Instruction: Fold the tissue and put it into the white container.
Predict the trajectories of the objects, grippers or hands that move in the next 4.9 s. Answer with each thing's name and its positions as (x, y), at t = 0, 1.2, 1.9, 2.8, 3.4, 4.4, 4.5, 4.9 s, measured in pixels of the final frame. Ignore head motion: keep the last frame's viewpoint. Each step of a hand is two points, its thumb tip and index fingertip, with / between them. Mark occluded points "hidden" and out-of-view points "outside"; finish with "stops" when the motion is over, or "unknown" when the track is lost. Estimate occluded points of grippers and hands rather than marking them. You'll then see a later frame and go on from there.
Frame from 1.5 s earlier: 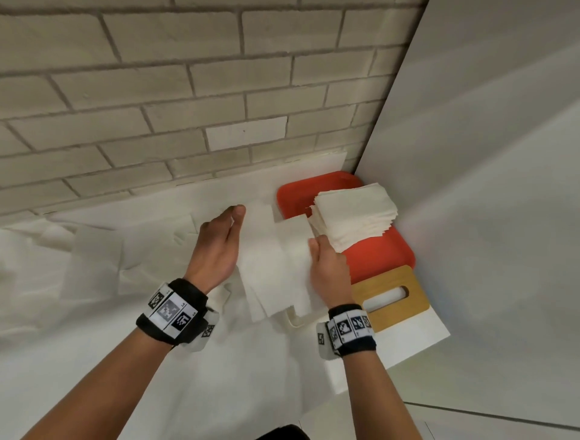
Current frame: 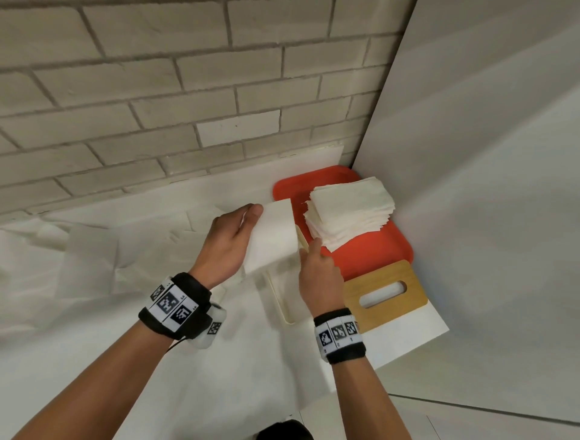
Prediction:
white paper tissue: (270, 236) (290, 270) (282, 278) stops
white paper tissue: hidden hidden (205, 288) (186, 276) (160, 371) (165, 384) (163, 385) (179, 337)
left hand: (257, 205)/(248, 232) (276, 253)/(282, 255) (186, 309)/(172, 298) (151, 338)/(159, 327) (155, 317)/(175, 342) (162, 341)/(173, 359) (167, 343)/(161, 362) (168, 325)/(165, 304)
right hand: (304, 249)/(314, 243) (272, 289)/(290, 311) (207, 323)/(222, 310) (211, 253)/(220, 264) (172, 370)/(188, 386) (184, 348)/(179, 337) (182, 347)/(179, 337) (191, 332)/(227, 317)

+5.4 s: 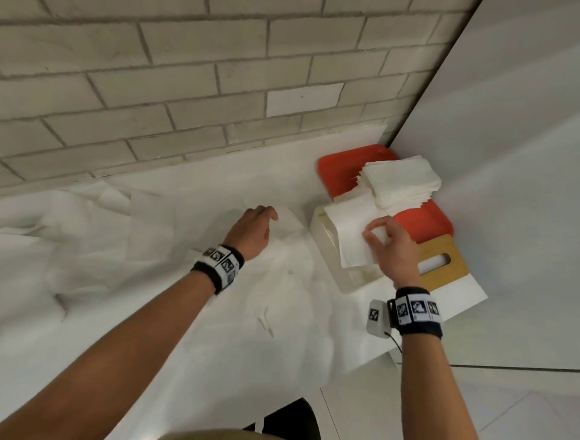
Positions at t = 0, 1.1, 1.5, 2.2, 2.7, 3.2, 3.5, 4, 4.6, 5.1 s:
white paper tissue: (353, 229) (364, 182) (358, 244) (358, 244) (358, 244) (358, 244) hidden hidden hidden hidden
white paper tissue: hidden hidden hidden (274, 240) (279, 243) (275, 239) (277, 239) (319, 239) (352, 229) (356, 243)
white paper tissue: hidden hidden hidden hidden hidden (302, 252) (331, 240) (351, 242) hidden hidden
left hand: (262, 228)/(274, 219) (338, 177)/(330, 166) (279, 238)/(271, 222) (279, 212)/(279, 214) (272, 207)/(258, 219) (255, 207)/(248, 215) (247, 206)/(242, 211) (300, 207)/(295, 211) (310, 207)/(302, 199) (274, 302)/(266, 264)
right hand: (366, 233)/(369, 232) (378, 204)/(375, 207) (374, 252)/(390, 239) (279, 256)/(295, 236) (311, 232)/(306, 239) (310, 248)/(302, 252) (344, 239)/(339, 227) (364, 239)/(369, 216) (376, 234)/(376, 233) (285, 285)/(299, 266)

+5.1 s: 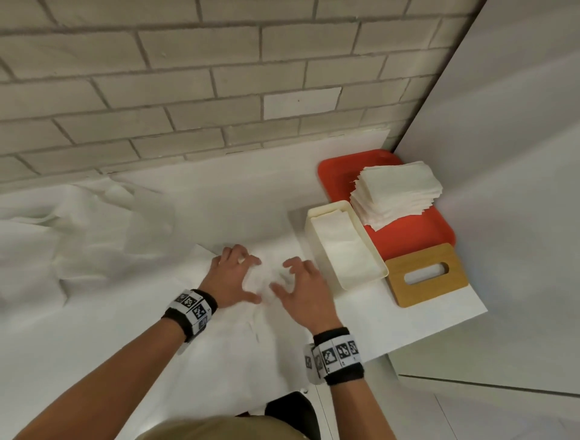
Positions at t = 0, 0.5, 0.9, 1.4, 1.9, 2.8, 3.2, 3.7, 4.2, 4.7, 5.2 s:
white paper tissue: (266, 283) (252, 297) (230, 275) (238, 280) (273, 279) (319, 246) (334, 233) (350, 220) (341, 245) stops
white paper tissue: hidden hidden hidden hidden hidden hidden hidden hidden hidden (262, 313) (305, 251)
left hand: (262, 300)/(258, 263) (247, 306)/(242, 273) (236, 263)/(232, 241) (219, 240)/(245, 248) (256, 231)/(282, 245) (290, 204)/(318, 221) (332, 216)/(338, 212) (318, 197)/(315, 184) (264, 303)/(263, 270) (217, 314)/(233, 276) (212, 289)/(209, 269)
right hand: (270, 284)/(286, 266) (264, 291)/(267, 288) (255, 279)/(259, 285) (257, 265)/(256, 272) (294, 256)/(297, 236) (349, 230)/(355, 218) (361, 219)/(373, 212) (373, 241)/(372, 250) (324, 258)/(329, 249) (272, 318)/(283, 305) (301, 255)/(297, 256)

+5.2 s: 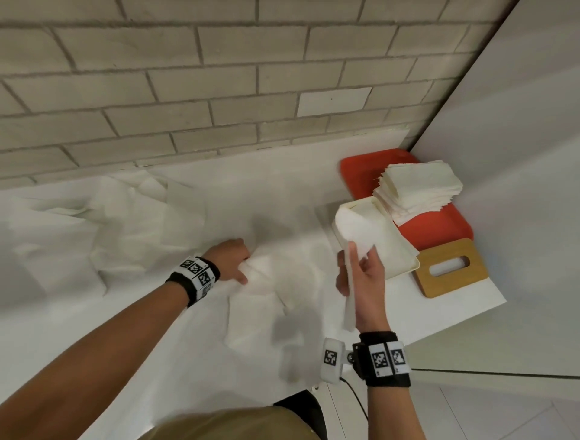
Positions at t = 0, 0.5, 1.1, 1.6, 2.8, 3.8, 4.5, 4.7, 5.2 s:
white paper tissue: (355, 240) (275, 268) (320, 235) (381, 239) stops
white paper tissue: hidden hidden hidden (292, 260) (295, 244) (307, 255) (271, 266) (283, 267) (319, 270)
left hand: (248, 280)/(243, 261) (260, 250)/(277, 244) (302, 225)/(302, 212) (276, 258)/(297, 235) (240, 269)/(222, 250) (265, 266)/(259, 254) (265, 254)/(260, 247) (277, 240)/(260, 219) (318, 263)/(313, 237)
right hand: (351, 244)/(345, 245) (296, 244)/(291, 257) (341, 250)/(356, 239) (391, 243)/(397, 234) (309, 246)/(317, 253) (319, 257)/(318, 251) (277, 280)/(282, 271) (297, 273)/(295, 281) (337, 267)/(341, 277)

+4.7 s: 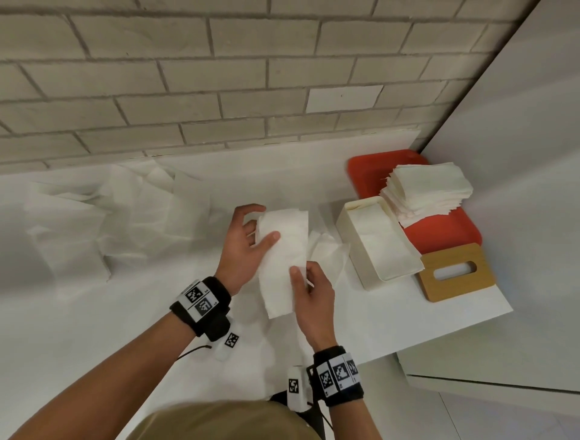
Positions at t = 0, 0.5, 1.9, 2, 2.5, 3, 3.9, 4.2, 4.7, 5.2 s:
white paper tissue: (283, 261) (320, 267) (395, 226) (385, 235) (386, 248) (380, 245) (382, 241) stops
white paper tissue: hidden hidden hidden hidden hidden hidden (192, 198) (220, 235) (231, 261) (218, 256)
white paper tissue: hidden hidden hidden hidden hidden hidden (69, 236) (88, 275) hidden hidden
left hand: (278, 233)/(263, 212) (320, 260)/(317, 234) (388, 211)/(378, 202) (374, 221)/(361, 206) (389, 215)/(392, 210) (356, 244)/(376, 217) (199, 239)/(186, 222) (220, 284)/(212, 265) (112, 236)/(145, 212) (141, 224)/(129, 219)
right hand: (297, 268)/(294, 276) (338, 265)/(342, 275) (419, 226)/(436, 210) (407, 240)/(413, 224) (402, 239)/(399, 238) (381, 284)/(373, 279) (281, 253)/(281, 256) (229, 251)/(247, 256) (241, 257)/(244, 251) (219, 245)/(216, 239)

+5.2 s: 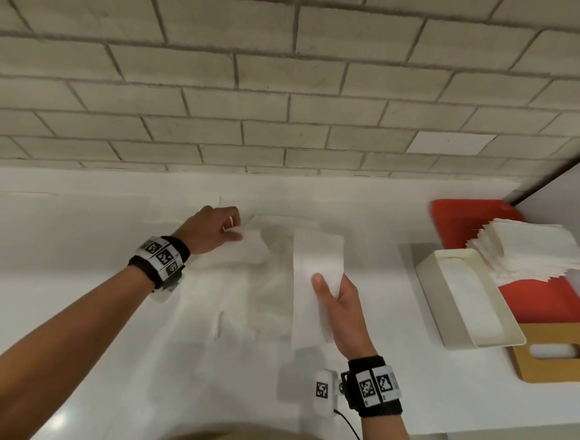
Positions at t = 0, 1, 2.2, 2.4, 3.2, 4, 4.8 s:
white paper tissue: (316, 286) (296, 279) (403, 308) (454, 320) (515, 307) (482, 300) (482, 300)
white paper tissue: hidden (202, 296) (202, 296) (202, 296) (202, 296) (202, 296) (248, 283)
left hand: (243, 238)/(234, 232) (195, 235)/(196, 231) (374, 258)/(401, 267) (434, 271)/(449, 277) (503, 260)/(500, 246) (217, 280)/(176, 273) (236, 264)/(227, 248)
right hand: (320, 275)/(314, 268) (300, 279)/(322, 290) (432, 296)/(429, 298) (475, 301)/(472, 303) (535, 308)/(530, 302) (352, 292)/(351, 281) (278, 269)/(263, 270)

